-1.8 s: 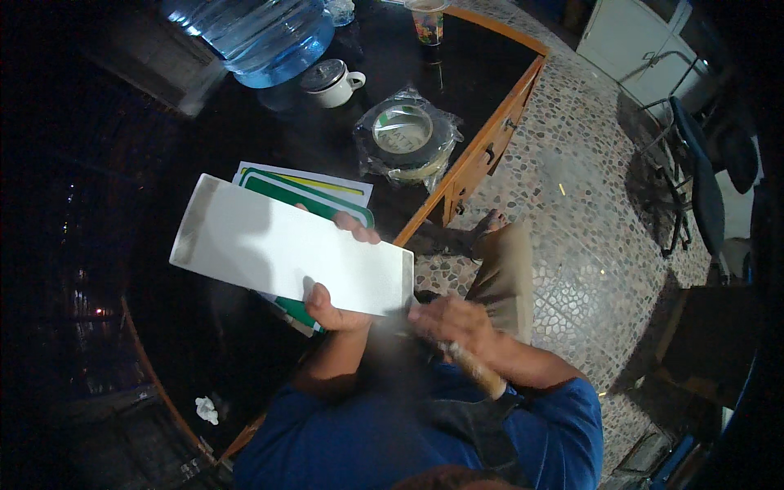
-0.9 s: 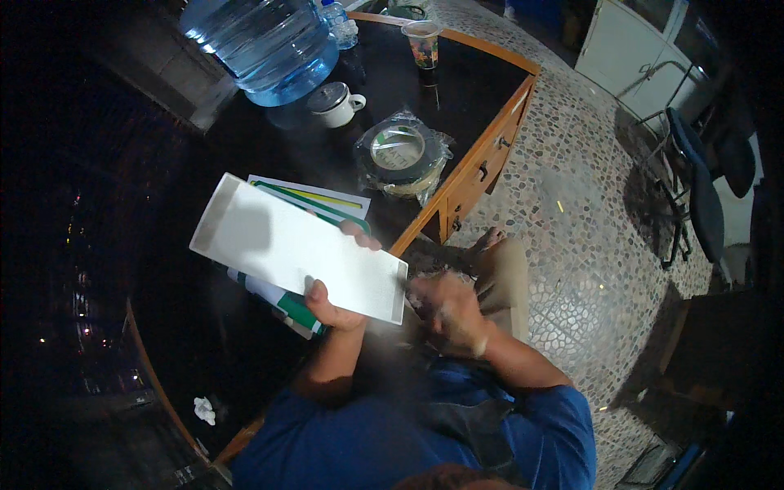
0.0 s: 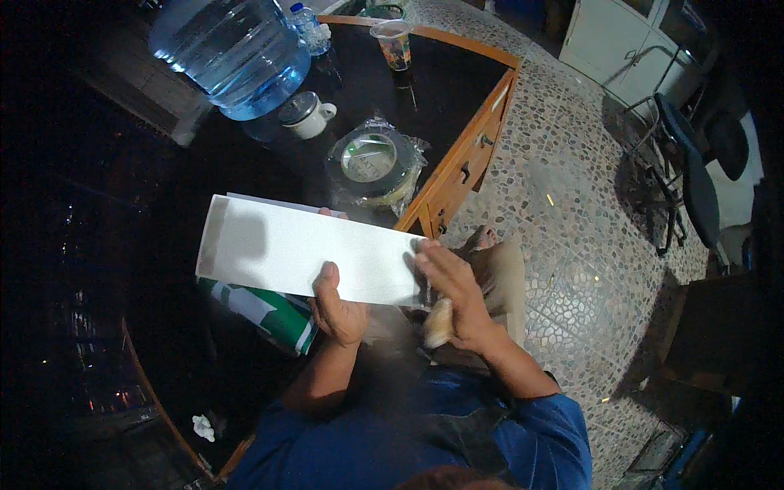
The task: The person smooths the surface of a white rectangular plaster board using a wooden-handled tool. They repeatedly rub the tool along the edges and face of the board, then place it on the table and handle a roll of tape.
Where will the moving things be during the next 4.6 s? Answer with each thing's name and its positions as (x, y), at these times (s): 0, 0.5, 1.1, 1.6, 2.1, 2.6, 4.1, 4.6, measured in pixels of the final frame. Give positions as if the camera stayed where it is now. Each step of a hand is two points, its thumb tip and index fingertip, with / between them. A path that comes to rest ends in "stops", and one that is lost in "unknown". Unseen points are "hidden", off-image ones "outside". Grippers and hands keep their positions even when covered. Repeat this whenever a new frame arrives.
white rectangular board: (314, 252) (293, 255) (271, 256) (290, 254) (290, 254) (290, 254) (323, 211) (301, 251)
wooden-handled putty knife: (437, 316) (420, 309) (433, 112) (399, 115) (405, 117) (397, 132) stops
stack of green evacuation signs: (267, 311) (267, 311) (267, 311) (267, 311) (267, 311) (267, 311) (221, 257) (168, 274)
thin dark utility knife: hidden hidden hidden hidden (218, 342) hidden hidden (181, 302)
left hand: (323, 265)/(327, 218) (309, 271)/(302, 234) (261, 259)/(218, 242) (270, 304)/(234, 280) (223, 354)/(206, 343) (222, 321)/(213, 302) (229, 290)/(232, 279) (187, 303)/(177, 287)
right hand: (433, 301)/(421, 256) (442, 281)/(422, 234) (427, 117)/(458, 110) (424, 113)/(430, 100) (426, 125)/(431, 113) (391, 199)/(387, 155) (420, 236)/(408, 227) (375, 304)/(346, 297)

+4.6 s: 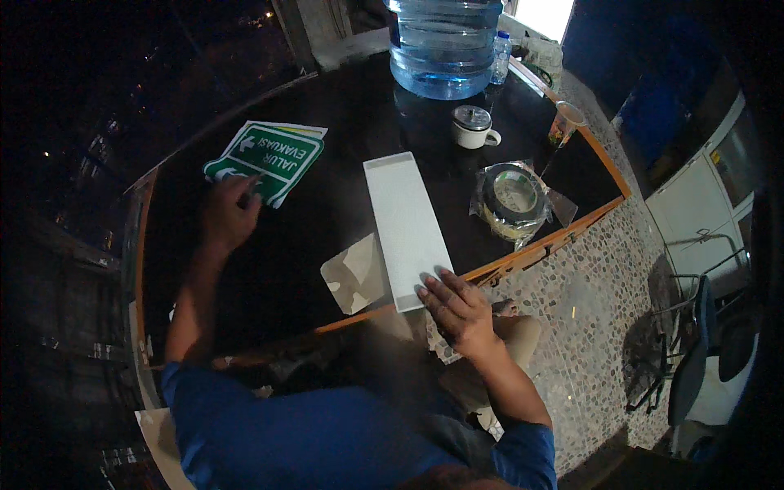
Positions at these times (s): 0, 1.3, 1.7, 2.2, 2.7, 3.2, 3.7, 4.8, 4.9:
thin dark utility knife: (249, 194) (324, 228) stops
left hand: (254, 198)/(255, 179) (424, 316)/(428, 238) (404, 311)/(419, 233) (404, 319)/(420, 233) stops
right hand: (439, 309)/(425, 290) (444, 302)/(461, 263) (404, 329)/(421, 278) (424, 313)/(438, 272) (424, 340)/(433, 294) (396, 336)/(399, 290) (412, 326)/(422, 282) (447, 297)/(459, 276) (442, 300)/(458, 273)

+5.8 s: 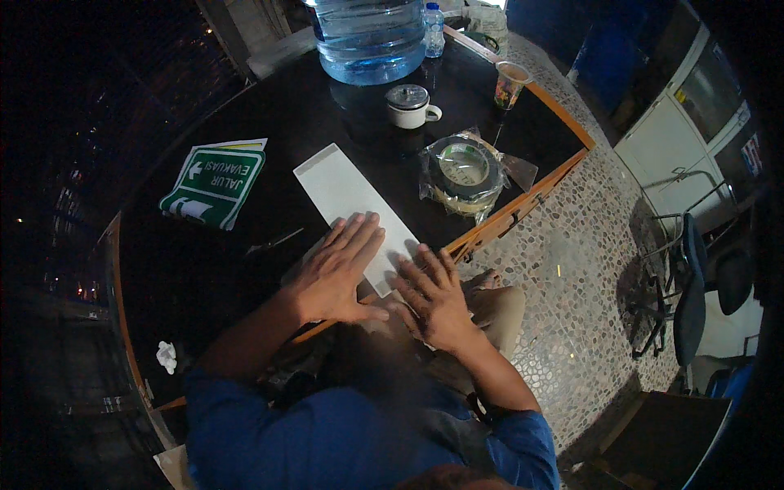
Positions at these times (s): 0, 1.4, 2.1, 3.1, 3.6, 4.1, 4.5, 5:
black tape roll in plastic wrap: (464, 167) (464, 167) (464, 167) (405, 245) (398, 260) (393, 294) (396, 281) (395, 283)
right hand: (396, 310)/(392, 280) (400, 305)/(402, 267) (446, 203)/(464, 172) (460, 235)/(442, 236) (462, 248)/(450, 256) (438, 262)/(429, 262) (447, 272)/(439, 266) (442, 275)/(439, 271)

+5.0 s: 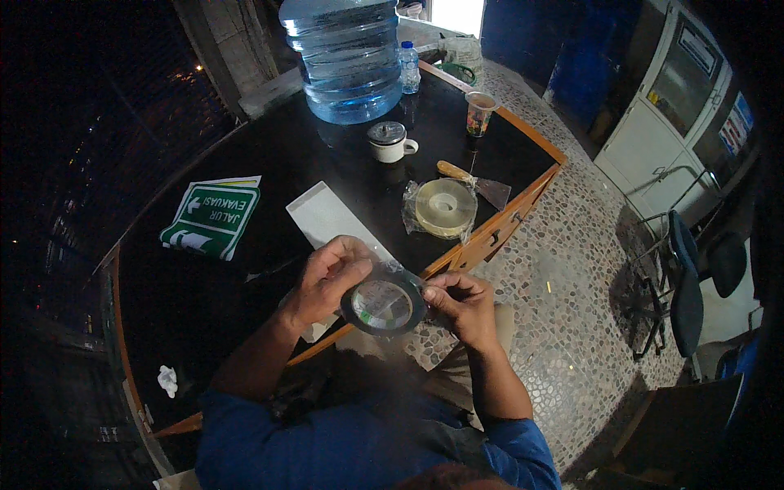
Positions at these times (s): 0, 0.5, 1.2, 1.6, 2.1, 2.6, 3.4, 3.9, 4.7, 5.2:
black tape roll in plastic wrap: (383, 301) (387, 304) (396, 305) (397, 306) (394, 312) (390, 321) (391, 327) (382, 335) (393, 336) (395, 328)
left hand: (364, 264)/(374, 259) (379, 267)/(384, 266) (393, 286)/(399, 273) (402, 298)/(408, 277) (403, 308)/(410, 278) (396, 315)/(407, 273) (407, 305)/(407, 293) (402, 306)/(401, 303) (409, 298)/(408, 296) (410, 286)/(408, 289)
right hand: (427, 291)/(424, 288) (425, 286)/(422, 280) (430, 271)/(429, 269) (416, 285)/(418, 272) (430, 280)/(424, 279) (421, 295)/(419, 293) (423, 294)/(422, 291) (416, 307)/(414, 301) (412, 314)/(417, 311) (417, 304)/(421, 299)

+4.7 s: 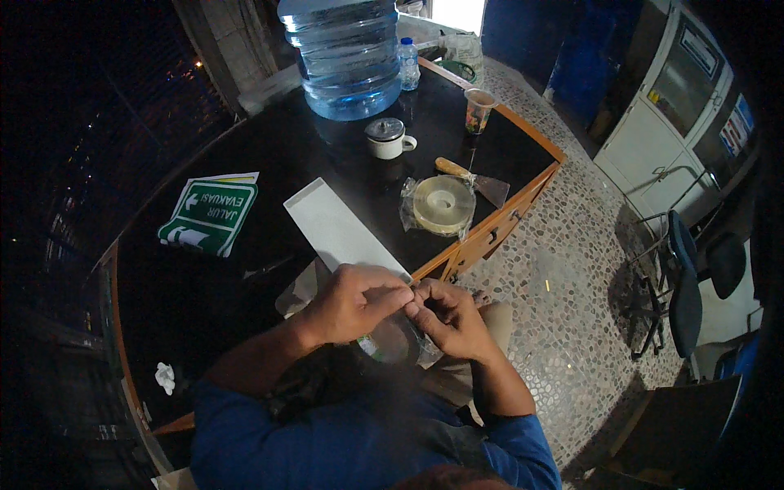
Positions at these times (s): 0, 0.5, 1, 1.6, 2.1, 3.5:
wooden-handled putty knife: (473, 178) (473, 178) (473, 178) (473, 178) (469, 173) (493, 312)
black tape roll in plastic wrap: (390, 333) (392, 325) (391, 328) (398, 310) (389, 294) (419, 273)
left hand: (406, 295)/(405, 294) (407, 283)/(405, 286) (411, 285)/(410, 290) (414, 269)/(412, 270) (398, 280)/(389, 268) (416, 246)/(407, 245)
right hand: (409, 311)/(414, 308) (414, 301)/(418, 297) (410, 297)/(417, 303) (426, 288)/(428, 292) (485, 189)/(486, 165) (445, 297)/(458, 287)

